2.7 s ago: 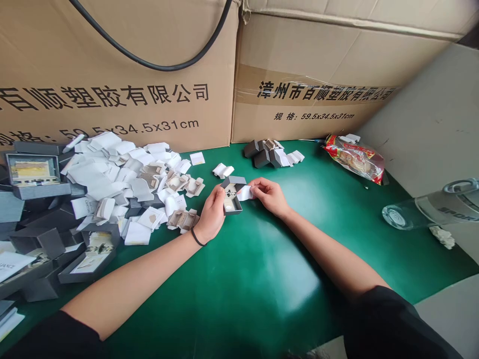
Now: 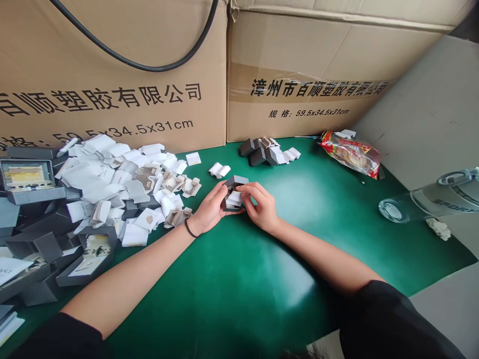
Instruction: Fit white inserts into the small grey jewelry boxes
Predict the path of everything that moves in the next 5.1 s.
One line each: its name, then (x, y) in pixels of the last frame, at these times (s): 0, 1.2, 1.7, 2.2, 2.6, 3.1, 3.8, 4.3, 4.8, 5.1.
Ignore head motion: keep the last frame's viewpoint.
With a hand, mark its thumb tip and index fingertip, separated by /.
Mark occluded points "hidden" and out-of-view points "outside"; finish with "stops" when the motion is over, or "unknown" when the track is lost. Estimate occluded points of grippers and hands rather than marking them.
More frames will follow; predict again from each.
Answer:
small white folded insert: (234, 198) (231, 196) (225, 191) stops
left hand: (229, 186)/(235, 183) (237, 202)/(237, 186) (235, 195)/(229, 184) (233, 197)/(229, 182) stops
right hand: (246, 195)/(235, 192) (241, 197)/(234, 196) (239, 200)/(228, 195) (243, 197)/(228, 186) (243, 198)/(227, 186) (243, 199)/(228, 188) (242, 198)/(226, 187) (242, 199)/(225, 188) (242, 199)/(230, 187) (241, 199)/(230, 187)

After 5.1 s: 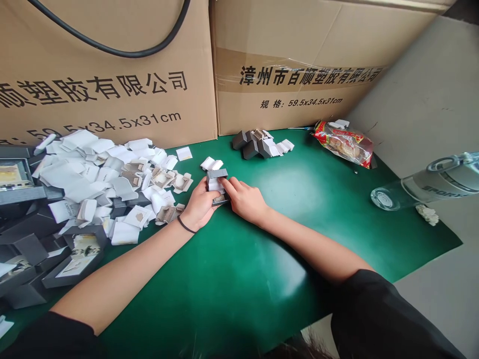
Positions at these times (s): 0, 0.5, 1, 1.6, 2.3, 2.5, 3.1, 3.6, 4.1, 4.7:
small grey hinged jewelry box: (218, 187) (217, 187) (218, 188) (217, 188) (207, 192) (198, 214) (193, 213) (190, 214) (184, 218) (193, 198)
small white folded insert: (215, 184) (215, 184) (216, 185) (215, 183) (206, 192) (198, 210) (194, 210) (191, 212) (185, 215) (191, 199)
white square pad insert: hidden hidden hidden hidden hidden hidden hidden hidden (166, 180) (212, 175)
left hand: (224, 195)/(220, 179) (224, 191)/(220, 177) (224, 190)/(221, 177) (223, 192)/(222, 179) (214, 200)/(211, 182) (209, 217)/(210, 203) (196, 214)/(201, 203) (191, 213)/(200, 204) (183, 210)/(195, 206) (185, 195)/(197, 188)
right hand: (233, 193)/(221, 181) (231, 196)/(221, 194) (233, 198)/(221, 192) (233, 197)/(218, 187) (240, 176)/(234, 173) (224, 159)/(220, 159) (167, 192)/(158, 182) (184, 177)/(178, 178) (176, 187)/(178, 182) (212, 183)/(215, 170)

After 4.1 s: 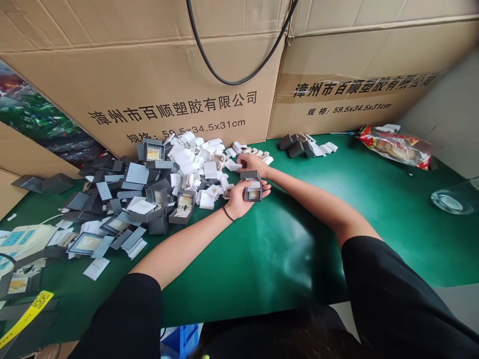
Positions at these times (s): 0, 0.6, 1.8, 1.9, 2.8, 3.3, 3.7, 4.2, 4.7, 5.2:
small grey hinged jewelry box: (251, 186) (254, 177) (258, 180) (258, 179) (261, 177) (261, 178) (261, 177) (261, 178) stops
white square pad insert: (231, 165) (267, 162) (257, 174) (257, 173) (258, 173) (257, 174) (258, 173) (258, 174) (258, 174) (261, 175)
right hand: (238, 170)/(239, 167) (267, 167)/(269, 159) (269, 170)/(263, 169) (268, 171)/(262, 170) (266, 171)/(259, 169) (265, 171)/(259, 170) (266, 170)/(259, 170) (266, 170)/(260, 170) (267, 170)/(260, 171) (267, 170)/(264, 163)

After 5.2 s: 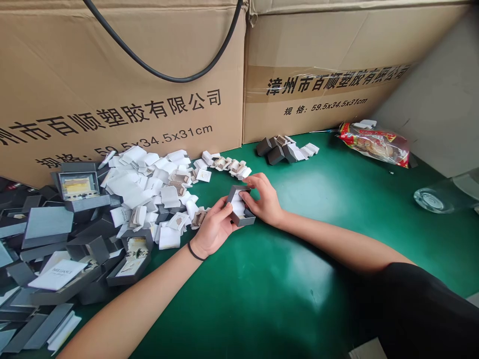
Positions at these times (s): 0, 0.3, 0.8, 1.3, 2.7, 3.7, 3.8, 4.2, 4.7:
small grey hinged jewelry box: (241, 205) (241, 205) (230, 214) (230, 215) (223, 212) (227, 219) (226, 217) (233, 217) (231, 216)
small white folded insert: (239, 209) (238, 209) (231, 215) (231, 217) (225, 214) (229, 219) (227, 217) (234, 217) (232, 217)
white square pad insert: (238, 199) (237, 197) (228, 205) (229, 206) (224, 203) (229, 209) stops
white insert with folding flaps: hidden (243, 172) (243, 172) (237, 169) (256, 191) (254, 192) (254, 192) (255, 191) (250, 194)
left hand: (233, 204)/(237, 197) (233, 203)/(238, 197) (231, 199)/(238, 196) (230, 199)/(238, 198) (221, 194)/(236, 193) (227, 200)/(238, 198) stops
right hand: (244, 191)/(239, 183) (240, 194)/(239, 191) (244, 175)/(246, 160) (240, 167)/(238, 167) (257, 182)/(255, 181) (265, 177)/(260, 180) (265, 178)/(260, 181) (267, 178)/(261, 181) (262, 183)/(258, 184)

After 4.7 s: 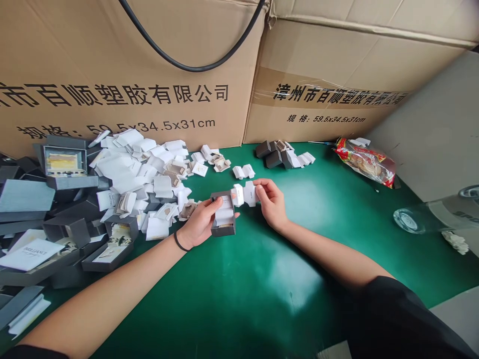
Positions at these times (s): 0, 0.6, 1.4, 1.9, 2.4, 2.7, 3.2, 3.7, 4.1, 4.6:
small grey hinged jewelry box: (223, 213) (220, 211) (218, 212) (221, 216) (216, 215) (212, 213) (213, 212) (211, 219) (227, 234) (212, 216)
small white folded insert: (224, 214) (221, 213) (220, 215) (222, 217) (217, 217) (214, 215) stops
white square pad insert: (224, 203) (221, 201) (221, 204) (224, 206) (219, 206) (216, 204) stops
white insert with folding flaps: (245, 194) (239, 196) (243, 201) (245, 203) (239, 196) (237, 193) (236, 196) (239, 195) (248, 204) (239, 194)
left hand: (224, 197)/(234, 197) (220, 195)/(230, 193) (220, 195)/(232, 196) (225, 197)/(235, 201) (222, 198)/(232, 199) (213, 195)/(223, 194) (214, 195)/(225, 194) (217, 202)/(226, 200) (233, 235)/(240, 219) (214, 200)/(222, 194)
right hand: (258, 185)/(253, 185) (252, 191)/(250, 181) (238, 209)/(235, 194) (239, 210)/(237, 196) (238, 210)/(237, 187) (240, 206)/(241, 179) (241, 205)/(237, 188) (241, 207)/(243, 177) (244, 210)/(238, 192) (249, 199)/(251, 194)

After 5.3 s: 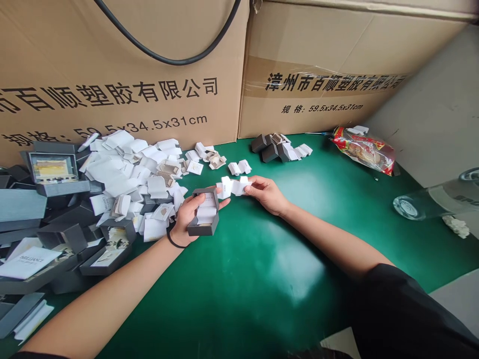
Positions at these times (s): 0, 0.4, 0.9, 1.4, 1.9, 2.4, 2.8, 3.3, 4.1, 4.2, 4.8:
left hand: (206, 192)/(213, 191) (207, 191)/(215, 191) (212, 195)/(221, 196) (213, 195)/(222, 195) (214, 194)/(224, 195) (210, 192)/(219, 191) (213, 193)/(224, 192) (212, 192)/(224, 192) (210, 191)/(219, 190) (211, 191)/(220, 190) (207, 190)/(216, 189)
right hand: (246, 190)/(244, 187) (245, 190)/(244, 188) (242, 194)/(242, 194) (241, 198)/(242, 197) (239, 197)/(242, 198) (239, 196)/(240, 183) (235, 203)/(233, 186) (234, 206)/(231, 186) (241, 196)/(237, 187) (241, 196)/(238, 186) (241, 191)/(238, 184)

